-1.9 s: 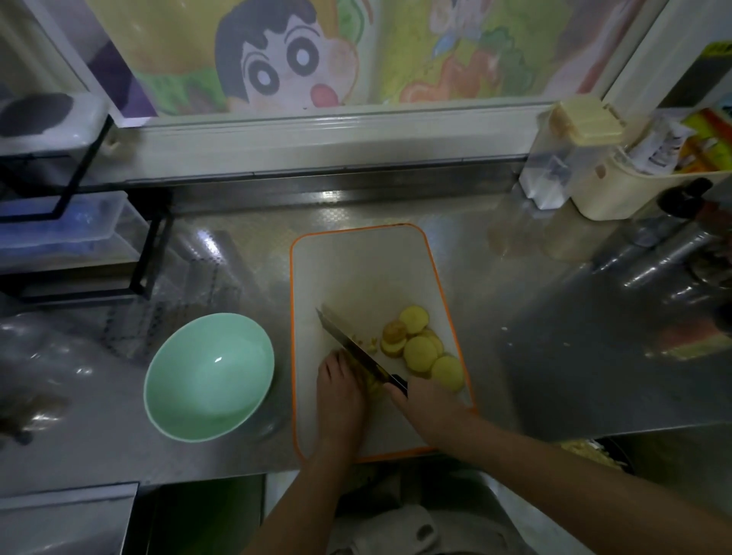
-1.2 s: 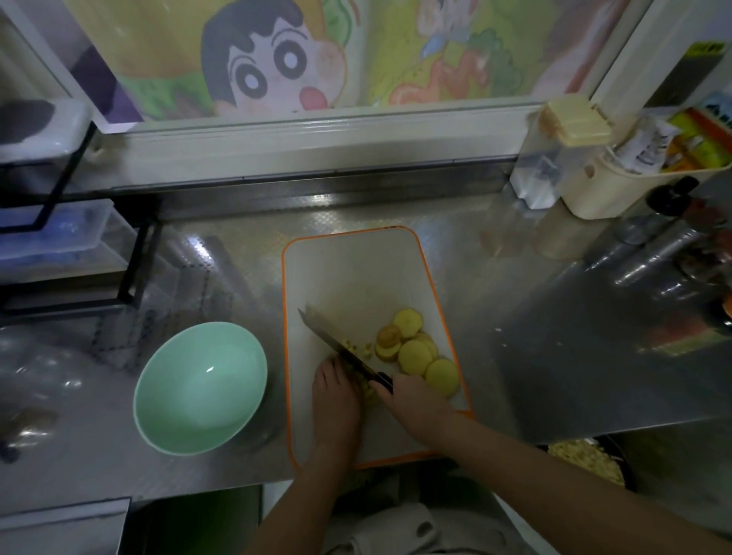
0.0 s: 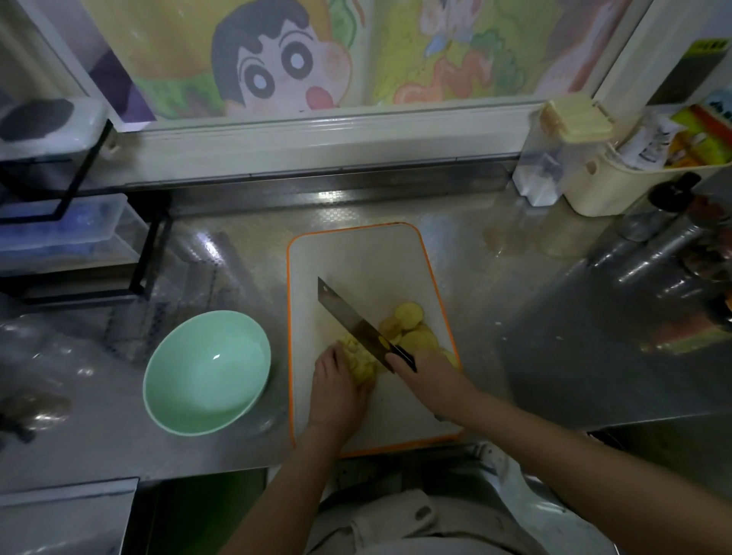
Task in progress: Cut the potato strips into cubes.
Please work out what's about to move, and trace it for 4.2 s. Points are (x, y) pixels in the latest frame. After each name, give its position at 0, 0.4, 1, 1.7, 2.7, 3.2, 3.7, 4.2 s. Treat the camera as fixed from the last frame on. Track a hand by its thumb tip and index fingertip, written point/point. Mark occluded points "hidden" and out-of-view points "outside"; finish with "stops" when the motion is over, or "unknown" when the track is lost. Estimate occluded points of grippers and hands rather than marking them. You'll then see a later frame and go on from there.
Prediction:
kitchen knife with black handle: (361, 328) (357, 348) (350, 347) (348, 345) (349, 321) (358, 346) (356, 349) (351, 347)
left hand: (368, 372)/(336, 337) (352, 371)/(329, 346) (355, 382)/(337, 364) (357, 382)/(341, 373) (348, 366)/(326, 341) (346, 367)/(331, 354) (347, 370)/(337, 365) (345, 371)/(337, 367)
right hand: (389, 354)/(409, 373) (386, 371)/(402, 397) (393, 369)/(397, 358) (374, 374)/(396, 393) (374, 347)/(400, 372) (386, 371)/(413, 394) (383, 374)/(407, 399) (378, 375)/(403, 397)

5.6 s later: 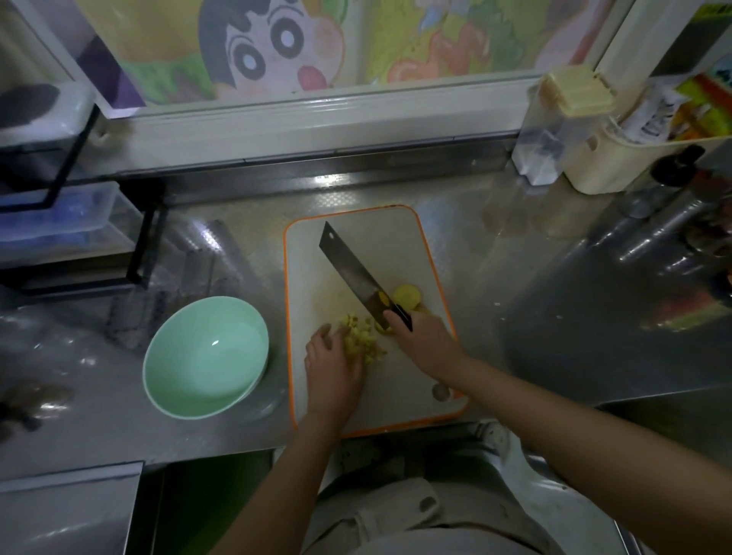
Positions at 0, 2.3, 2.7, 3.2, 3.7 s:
kitchen knife with black handle: (360, 280) (342, 330) (341, 330) (344, 328) (367, 330)
bunch of potato strips: (357, 343) (355, 350) (354, 352) (348, 353) (363, 357)
left hand: (361, 349)/(345, 325) (352, 381)/(334, 349) (354, 386)/(337, 351) (331, 348)/(327, 339) (352, 311)/(360, 295)
right hand: (385, 313)/(402, 338) (366, 360)/(390, 381) (369, 359)/(386, 379) (372, 355)/(391, 362) (388, 352)/(398, 343)

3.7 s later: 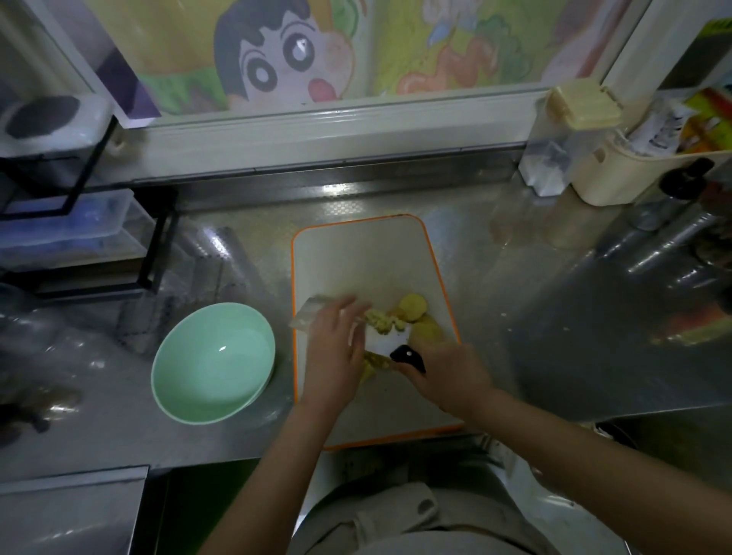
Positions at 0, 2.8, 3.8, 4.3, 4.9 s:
kitchen knife with black handle: (373, 339) (354, 342) (346, 340) (342, 334) (352, 323)
left hand: (358, 319)/(366, 304) (350, 370)/(338, 356) (355, 373)/(340, 361) (351, 372)/(341, 361) (346, 365)/(337, 347)
right hand: (394, 362)/(403, 353) (381, 361)/(401, 383) (374, 367)/(395, 385) (383, 352)/(382, 363) (379, 345)/(399, 370)

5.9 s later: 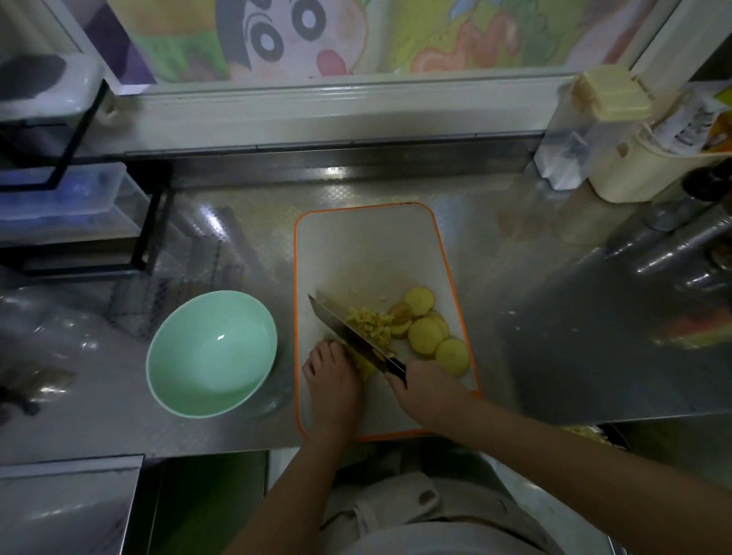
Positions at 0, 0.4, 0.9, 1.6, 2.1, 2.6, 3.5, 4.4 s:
left hand: (341, 366)/(343, 363) (343, 363)/(344, 363) (343, 366)/(344, 367) (340, 368)/(335, 353) (346, 362)/(339, 345) (337, 356)/(345, 359) (345, 354)/(344, 360) (347, 359)/(345, 353)
right hand: (385, 370)/(404, 387) (377, 366)/(390, 376) (385, 361)/(402, 377) (386, 365)/(408, 384) (388, 373)/(410, 392) (383, 374)/(401, 391) (378, 372)/(394, 388) (386, 361)/(398, 369)

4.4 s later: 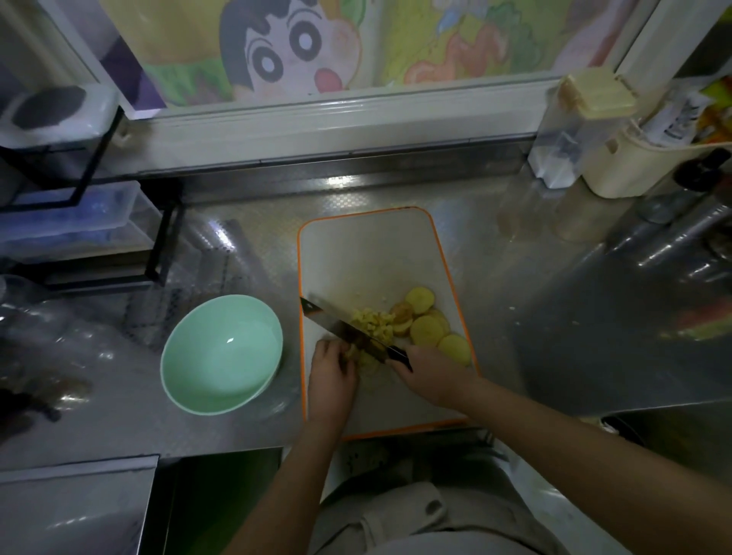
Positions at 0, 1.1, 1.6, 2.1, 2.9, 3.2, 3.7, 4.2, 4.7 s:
left hand: (351, 357)/(349, 352) (346, 346)/(351, 353) (345, 349)/(350, 354) (346, 351)/(350, 353) (347, 353)/(350, 354) (350, 354)/(353, 352) (349, 354)/(353, 351) (370, 368)/(351, 378) (340, 358)/(332, 367)
right hand: (389, 357)/(401, 366) (390, 361)/(410, 378) (383, 359)/(400, 372) (382, 363)/(398, 376) (382, 363)/(395, 375) (380, 361)/(393, 367) (381, 351)/(392, 360) (385, 352)/(391, 358) (388, 354)/(398, 362)

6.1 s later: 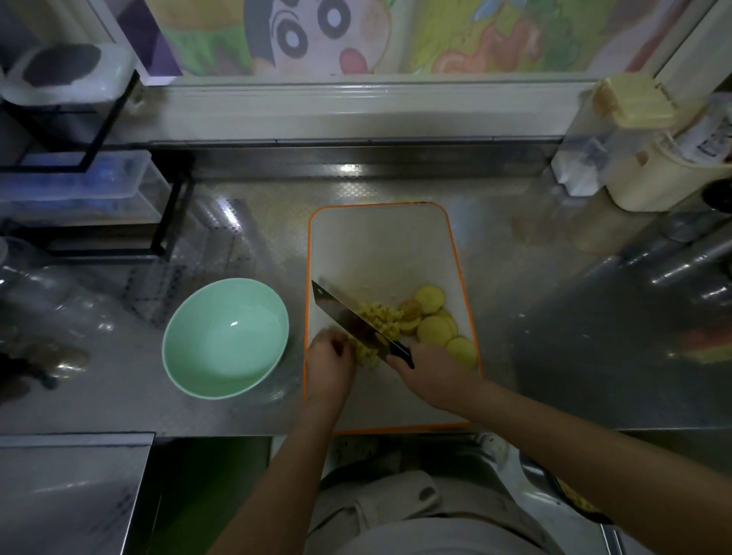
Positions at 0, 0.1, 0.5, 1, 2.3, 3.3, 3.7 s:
left hand: (346, 341)/(349, 341) (348, 341)/(350, 342) (346, 342)/(347, 342) (350, 342)/(349, 344) (348, 358)/(343, 356) (345, 359)/(345, 355) (353, 350)/(355, 344)

